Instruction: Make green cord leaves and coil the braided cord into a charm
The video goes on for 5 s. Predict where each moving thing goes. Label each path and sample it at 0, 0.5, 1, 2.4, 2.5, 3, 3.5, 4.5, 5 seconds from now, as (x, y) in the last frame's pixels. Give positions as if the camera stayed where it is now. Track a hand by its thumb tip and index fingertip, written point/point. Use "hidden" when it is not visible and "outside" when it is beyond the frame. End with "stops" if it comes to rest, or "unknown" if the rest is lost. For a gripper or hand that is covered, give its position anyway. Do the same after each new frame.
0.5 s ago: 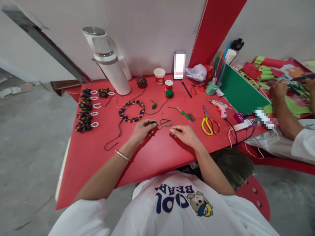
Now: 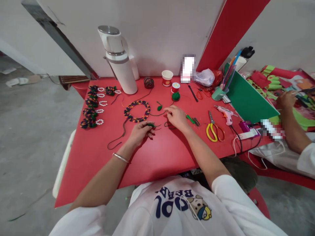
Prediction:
small green cord leaf: (159, 108) (155, 108) (150, 108) (153, 120) (154, 120) (150, 118) (149, 119) (151, 118) (161, 116)
loose green cord strand: (158, 115) (158, 115) (158, 115) (158, 115) (158, 115) (163, 112) (179, 108) stops
left hand: (154, 127)/(154, 124) (157, 126)/(156, 122) (152, 120)/(154, 121) (154, 119)/(152, 119) (154, 120)/(152, 119) (149, 118)/(148, 118) stops
right hand: (168, 114)/(162, 112) (162, 101)/(159, 102) (151, 107)/(150, 106) (156, 119)/(154, 115) (157, 118)/(154, 114) (164, 116)/(163, 114) (170, 114)/(169, 114) (157, 120)/(158, 117) (165, 115)/(163, 115)

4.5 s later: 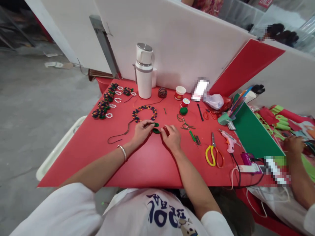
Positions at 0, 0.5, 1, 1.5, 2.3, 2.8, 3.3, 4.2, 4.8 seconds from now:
small green cord leaf: (156, 125) (166, 126) (169, 128) stops
left hand: (156, 124)/(155, 124) (154, 124)/(155, 124) (154, 128)/(157, 125) (151, 126)/(153, 126) (157, 126)/(156, 128) (157, 128)/(156, 129) (159, 129)/(160, 128) (162, 133)/(162, 134) (162, 133)/(160, 135)
right hand: (161, 128)/(163, 126) (169, 125)/(167, 124) (174, 127)/(170, 124) (158, 131)/(158, 127) (158, 132)/(156, 131) (170, 128)/(173, 121) (170, 126)/(170, 127) (161, 132)/(161, 134) (161, 132)/(161, 134)

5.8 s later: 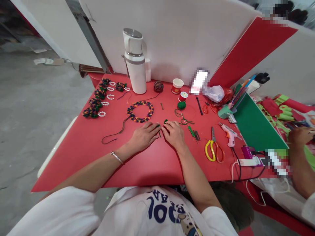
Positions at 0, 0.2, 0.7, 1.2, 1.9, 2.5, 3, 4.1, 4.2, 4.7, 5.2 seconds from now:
small green cord leaf: (166, 121) (166, 121) (166, 122) (165, 123) (165, 122) (164, 122) (164, 122) (159, 125) (159, 125) (160, 124) (166, 118)
left hand: (159, 136)/(161, 128) (159, 140)/(162, 129) (153, 126)/(154, 128) (160, 124)/(160, 122) (162, 124)/(161, 123) (157, 120)/(158, 123) (161, 125)/(160, 124) (161, 118)/(160, 123) (161, 118)/(160, 123) (161, 122)/(161, 123) (159, 118)/(159, 119)
right hand: (163, 127)/(161, 126) (164, 127)/(163, 123) (174, 122)/(171, 119) (166, 119)/(165, 120) (166, 118)/(165, 121) (166, 123)/(166, 123) (167, 122)/(165, 123) (161, 126)/(161, 127) (161, 126)/(161, 127) (157, 127)/(159, 127) (166, 122)/(165, 123)

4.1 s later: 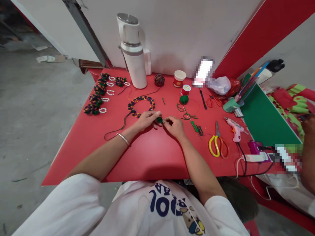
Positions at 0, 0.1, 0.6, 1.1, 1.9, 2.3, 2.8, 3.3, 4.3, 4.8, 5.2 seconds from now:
green cord leaf with stem: (158, 121) (158, 121) (159, 120) (159, 118) (161, 119) (160, 119) (161, 122) (161, 122) (161, 122) (160, 121) (166, 111)
small green cord leaf: (160, 120) (161, 120) (162, 119) (168, 113) (168, 117) (168, 117) (168, 117) (168, 117) (168, 117) (168, 118) (171, 113)
left hand: (162, 113)/(162, 118) (162, 113)/(162, 118) (162, 117)/(162, 118) (161, 114)/(160, 114) (162, 117)/(161, 116) (162, 117)/(162, 117) (158, 116)/(160, 116) (155, 115)/(158, 115) (155, 120)/(157, 115) (150, 127)/(150, 119) (155, 129)/(155, 122)
right hand: (163, 121)/(163, 122) (163, 121)/(163, 122) (158, 122)/(161, 122) (168, 117)/(167, 118) (165, 119)/(164, 123) (162, 122)/(161, 120) (166, 120)/(165, 123) (174, 116)/(171, 119) (173, 117)/(170, 114) (161, 123)/(160, 120) (167, 114)/(164, 112)

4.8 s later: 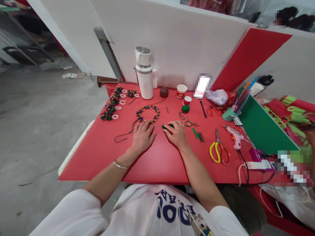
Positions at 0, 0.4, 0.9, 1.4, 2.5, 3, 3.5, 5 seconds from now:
green cord leaf with stem: (164, 127) (169, 119) (172, 115) stops
small green cord leaf: (171, 125) (174, 121) (177, 115) stops
multicolored braided cord: (148, 113) (148, 113) (148, 113) (148, 113) (148, 113) (148, 113) (148, 113) (159, 117)
left hand: (155, 132)/(155, 126) (159, 134)/(159, 128) (162, 138)/(162, 133) (166, 142)/(167, 136) (177, 135)/(179, 135) (186, 135)/(184, 139) (186, 135)/(183, 139) (146, 124)/(151, 119)
right hand: (164, 129)/(164, 126) (170, 122)/(168, 120) (168, 131)/(166, 130) (170, 131)/(168, 129) (188, 117)/(184, 113) (200, 92)/(198, 88) unknown

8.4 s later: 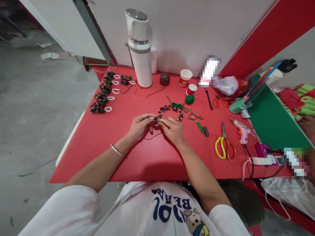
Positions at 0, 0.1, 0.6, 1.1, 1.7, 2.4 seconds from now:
left hand: (155, 119)/(157, 117) (155, 121)/(158, 117) (161, 122)/(160, 119) (158, 120)/(158, 120) (159, 125)/(156, 112) (161, 125)/(161, 120)
right hand: (159, 122)/(157, 120) (160, 121)/(157, 121) (159, 120)/(159, 123) (158, 123)/(155, 121) (159, 121)/(158, 122) (159, 122)/(160, 126)

